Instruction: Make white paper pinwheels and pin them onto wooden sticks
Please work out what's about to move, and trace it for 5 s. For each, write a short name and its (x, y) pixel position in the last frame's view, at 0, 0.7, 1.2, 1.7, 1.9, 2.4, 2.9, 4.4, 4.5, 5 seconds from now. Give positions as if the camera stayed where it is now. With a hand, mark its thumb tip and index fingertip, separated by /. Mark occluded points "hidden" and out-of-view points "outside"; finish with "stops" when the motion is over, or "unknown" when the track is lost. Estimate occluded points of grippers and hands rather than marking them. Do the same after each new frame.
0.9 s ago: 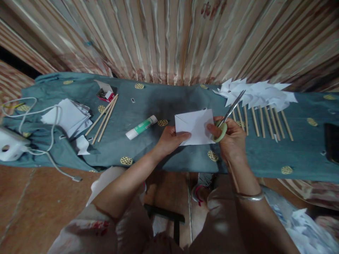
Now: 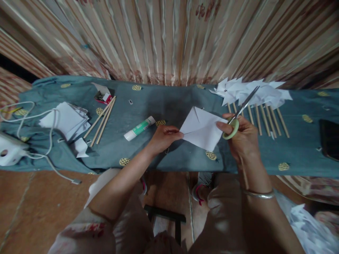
white paper square with diagonal slits: (203, 128) (188, 122) (173, 109) (174, 110) (175, 110) (175, 110) (175, 110) (179, 115) stops
green-handled scissors: (237, 115) (220, 119) (192, 146) stops
left hand: (185, 135)/(184, 138) (184, 119)/(185, 119) (165, 109)/(170, 110) (166, 110)/(172, 110) (167, 110)/(173, 112) (167, 113)/(172, 114) (167, 111)/(173, 114) (172, 115)/(177, 115) stops
right hand: (215, 123)/(223, 118) (205, 122)/(209, 121) (185, 155)/(182, 150) (182, 158)/(181, 150) (183, 157)/(181, 150) (183, 156)/(182, 150) (183, 157)/(182, 150) (183, 154)/(182, 149) stops

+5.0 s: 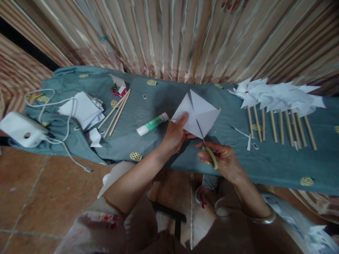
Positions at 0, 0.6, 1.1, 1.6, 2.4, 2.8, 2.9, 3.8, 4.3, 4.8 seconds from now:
white paper square with diagonal slits: (196, 114) (188, 110) (214, 147) (215, 142) (229, 135) (241, 128) (243, 126) (188, 103) (191, 107) (193, 108)
green-handled scissors: (206, 145) (222, 151) (247, 128) (249, 127) (270, 124) (288, 120) (291, 121) (212, 145) (207, 147) (207, 147)
left hand: (190, 111)/(194, 113) (184, 108)/(185, 109) (215, 139)/(213, 140) (215, 146)/(213, 143) (208, 142)/(208, 145) (209, 136)/(205, 139) (213, 137)/(209, 137) (179, 105)/(183, 104) (185, 105)/(189, 108) (187, 108)/(191, 107)
right hand: (197, 154)/(196, 149) (216, 161)/(211, 155) (224, 136)/(232, 130) (223, 134)/(232, 129) (241, 128)/(250, 123) (253, 124)/(264, 120) (255, 122)/(265, 120) (207, 151)/(198, 148) (199, 157)/(196, 153) (200, 155)/(196, 153)

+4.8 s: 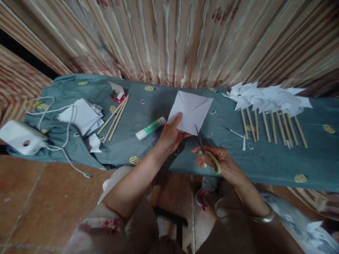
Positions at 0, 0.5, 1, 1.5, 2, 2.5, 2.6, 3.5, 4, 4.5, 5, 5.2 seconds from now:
white paper square with diagonal slits: (190, 112) (191, 114) (191, 114) (191, 114) (193, 116) (194, 117) (194, 117) (193, 117) (194, 131) (197, 147) (190, 144) (188, 145)
green-handled scissors: (204, 149) (204, 149) (203, 149) (203, 148) (203, 148) (203, 147) (203, 147) (202, 148) (225, 144) (237, 141) (238, 144) (238, 144)
left hand: (183, 112)/(187, 111) (184, 114)/(190, 114) (184, 113)/(189, 113) (184, 116)/(190, 113) (186, 116)/(189, 116) (186, 118)/(191, 117) (186, 118)/(191, 117) (186, 117)/(191, 117) (190, 128)/(189, 130) (187, 146)/(190, 131) (196, 176)/(199, 154) (194, 178)/(198, 155)
right hand: (197, 157)/(194, 155) (198, 157)/(193, 155) (198, 157)/(194, 155) (196, 157)/(194, 154) (196, 156)/(194, 154) (194, 157)/(195, 154) (195, 156)/(194, 154) (192, 158)/(193, 155) (226, 153)/(229, 145) (240, 148)/(242, 140) (199, 145)/(192, 137) (198, 146)/(192, 136)

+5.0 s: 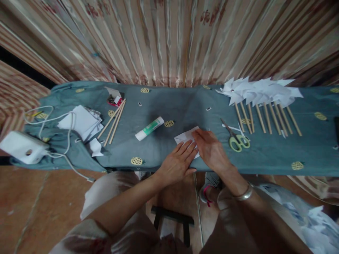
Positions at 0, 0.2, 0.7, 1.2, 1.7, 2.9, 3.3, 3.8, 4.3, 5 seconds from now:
green and white glue stick: (150, 128) (150, 128) (150, 128) (150, 129) (175, 138) (223, 128) (221, 131) (218, 134) (213, 137) (211, 136)
white glue stick cap: (139, 136) (139, 136) (139, 136) (149, 142) (160, 148) (151, 132) stops
left hand: (197, 172)/(198, 150) (195, 174)/(197, 152) (187, 181)/(194, 167) (151, 144)/(146, 128) (172, 147)/(171, 140) (196, 164)/(198, 148) (198, 168)/(200, 147) stops
right hand: (197, 142)/(190, 134) (197, 142)/(190, 134) (188, 144)/(189, 134) (189, 144)/(189, 135) (181, 146)/(179, 138) (212, 133)/(215, 134) (206, 135)/(210, 137) (200, 140)/(205, 134) (196, 144)/(200, 137) (193, 143)/(201, 144)

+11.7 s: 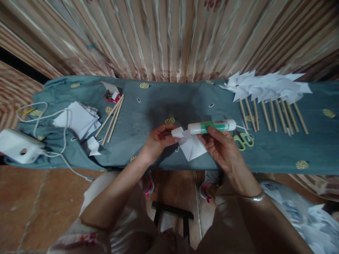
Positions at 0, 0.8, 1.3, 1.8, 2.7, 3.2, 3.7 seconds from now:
green and white glue stick: (212, 127) (205, 130) (198, 131) (189, 135) (152, 124) stops
white glue stick cap: (177, 133) (179, 134) (180, 136) (171, 142) (140, 131) stops
left hand: (181, 140)/(176, 130) (183, 142)/(179, 131) (183, 143)/(184, 133) (181, 144)/(181, 134) (189, 163)/(193, 152) (187, 160)/(192, 149) (186, 156)/(189, 152)
right hand: (207, 128)/(209, 126) (200, 132)/(201, 128) (195, 130)/(195, 132) (184, 134)/(184, 137) (209, 149)/(200, 144) (203, 157)/(196, 148) (200, 159)/(197, 150)

